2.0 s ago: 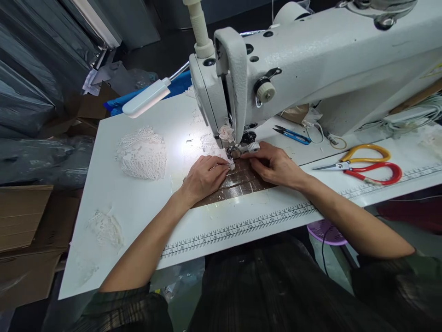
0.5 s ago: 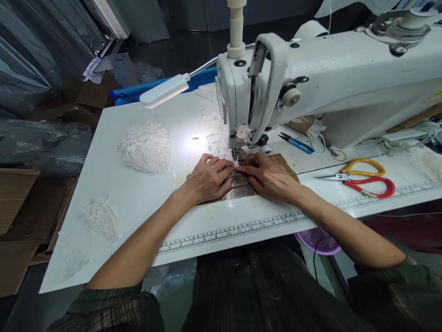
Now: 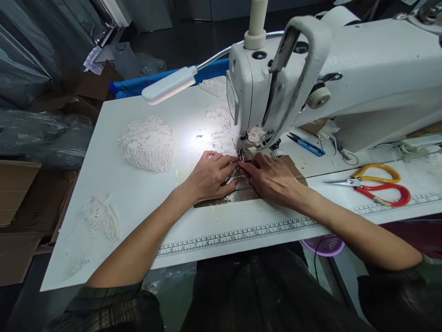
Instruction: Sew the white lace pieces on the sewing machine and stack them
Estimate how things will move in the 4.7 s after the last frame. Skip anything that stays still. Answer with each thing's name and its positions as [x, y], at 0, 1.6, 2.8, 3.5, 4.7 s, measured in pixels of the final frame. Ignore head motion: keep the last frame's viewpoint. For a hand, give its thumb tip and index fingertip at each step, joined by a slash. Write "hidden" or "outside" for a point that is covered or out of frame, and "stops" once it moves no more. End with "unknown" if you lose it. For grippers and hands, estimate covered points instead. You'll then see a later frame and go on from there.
white lace piece: [222, 146] [219, 134] [223, 140] stops
white lace piece: hidden hidden hidden [150, 150] [226, 187]
white lace piece: hidden hidden [153, 157] [171, 204] [171, 204]
left hand: [237, 180]/[242, 168] [226, 145]/[230, 143] [136, 146]/[139, 147] [140, 150]/[140, 144] [251, 211]/[258, 200]
right hand: [254, 174]/[242, 167] [264, 177]/[257, 162] [263, 181]/[257, 169] [262, 180]/[255, 170] [240, 190]/[244, 191]

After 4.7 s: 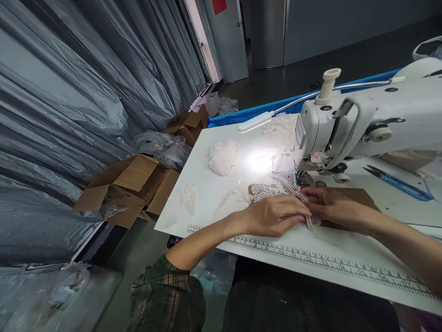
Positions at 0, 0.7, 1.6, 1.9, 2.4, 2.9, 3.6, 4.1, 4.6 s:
left hand: [305, 223]/[314, 217] [283, 198]/[289, 179] [230, 153]/[234, 148] [289, 201]/[299, 192] [297, 197]/[303, 184] [293, 197]/[295, 198] stops
right hand: [295, 203]/[299, 208] [305, 185]/[306, 192] [305, 197]/[306, 195] [305, 196]/[307, 195] [307, 197]/[307, 196] [315, 197]/[306, 197] [310, 198]/[295, 188] [319, 194]/[305, 187] [310, 207]/[296, 201]

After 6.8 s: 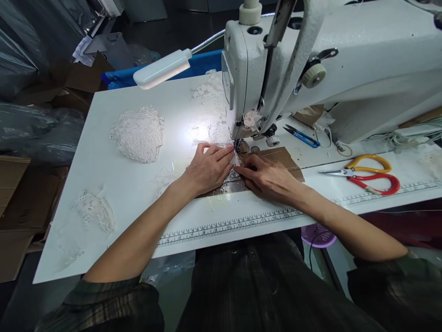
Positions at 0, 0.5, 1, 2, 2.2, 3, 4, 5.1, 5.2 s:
white lace piece: [220, 166] [218, 165] [218, 159] [222, 153] [221, 150] [220, 144] [220, 142] [217, 140] [216, 139]
left hand: [231, 165]/[238, 157] [232, 166]/[237, 156] [232, 166]/[239, 157] [232, 164]/[239, 157] [231, 163]/[239, 155] [233, 156]/[234, 148] [232, 163]/[234, 162] stops
right hand: [248, 177]/[237, 171] [247, 175]/[237, 170] [246, 175]/[235, 169] [246, 172]/[234, 169] [246, 172]/[234, 167] [245, 166]/[234, 160] [257, 158]/[251, 159] [248, 167]/[235, 163] [248, 167]/[235, 163]

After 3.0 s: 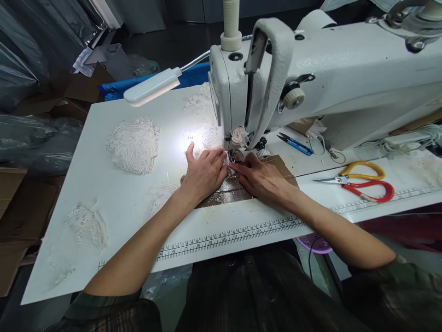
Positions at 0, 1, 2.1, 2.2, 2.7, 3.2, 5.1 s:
white lace piece: [213, 155] [213, 153] [211, 150] [211, 150] [208, 147] [206, 142] [208, 143]
white lace piece: [162, 197] [162, 197] [162, 197] [162, 197] [162, 197] [162, 197] [159, 207]
left hand: [227, 166]/[229, 157] [227, 173]/[229, 171] [226, 173]/[230, 173] [226, 173]/[230, 173] [227, 177]/[231, 168] [230, 177]/[229, 163] [160, 190]/[159, 189]
right hand: [240, 175]/[229, 169] [252, 168]/[246, 168] [243, 176]/[230, 172] [243, 176]/[230, 172] [241, 174]/[230, 169] [249, 157]/[251, 171] unknown

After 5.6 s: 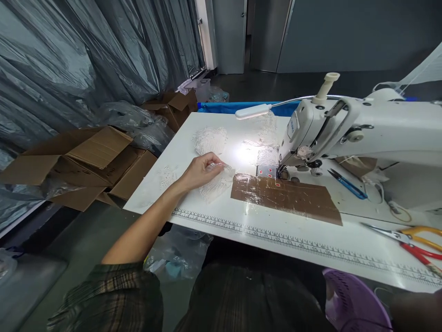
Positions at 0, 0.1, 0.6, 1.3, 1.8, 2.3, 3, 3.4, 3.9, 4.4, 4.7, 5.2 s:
white lace piece: [216, 184] [220, 181] [274, 246] [258, 197] [260, 196] [261, 195] [258, 196] [259, 195] [261, 193] [261, 194] [264, 198] [256, 184]
left hand: [224, 168]/[222, 168] [235, 174]/[234, 174] [288, 212]/[283, 208] [225, 136]/[215, 129] [237, 138]/[234, 130] [272, 211]/[274, 191] [272, 187]/[273, 187] [273, 185]/[271, 185] [275, 187]/[280, 179] [275, 186]/[274, 186] [272, 187]/[268, 189] [276, 175]/[273, 169]

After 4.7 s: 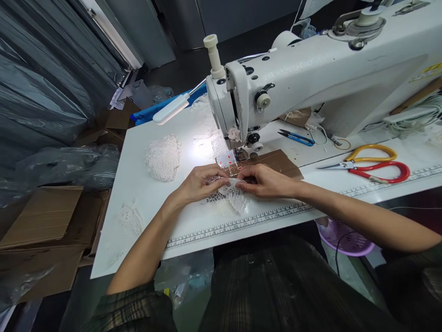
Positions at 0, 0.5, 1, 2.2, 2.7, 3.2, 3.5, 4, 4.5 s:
white lace piece: [230, 192] [221, 179] [221, 175] [224, 173] [222, 172] [223, 170] [223, 168] [224, 165] [224, 164]
left hand: [229, 180]/[229, 183] [234, 162]/[230, 157] [239, 186]/[239, 188] [238, 184]/[239, 185] [237, 182]/[235, 174] [239, 184]/[239, 167] [238, 178]/[238, 166] [234, 173]/[237, 160] [233, 173]/[236, 160]
right hand: [236, 188]/[241, 192] [234, 180]/[244, 180] [246, 169]/[236, 164] [256, 174]/[240, 176] [255, 181]/[241, 183] [254, 181]/[241, 183] [253, 179]/[238, 181] [250, 176]/[237, 175] [249, 175]/[237, 175]

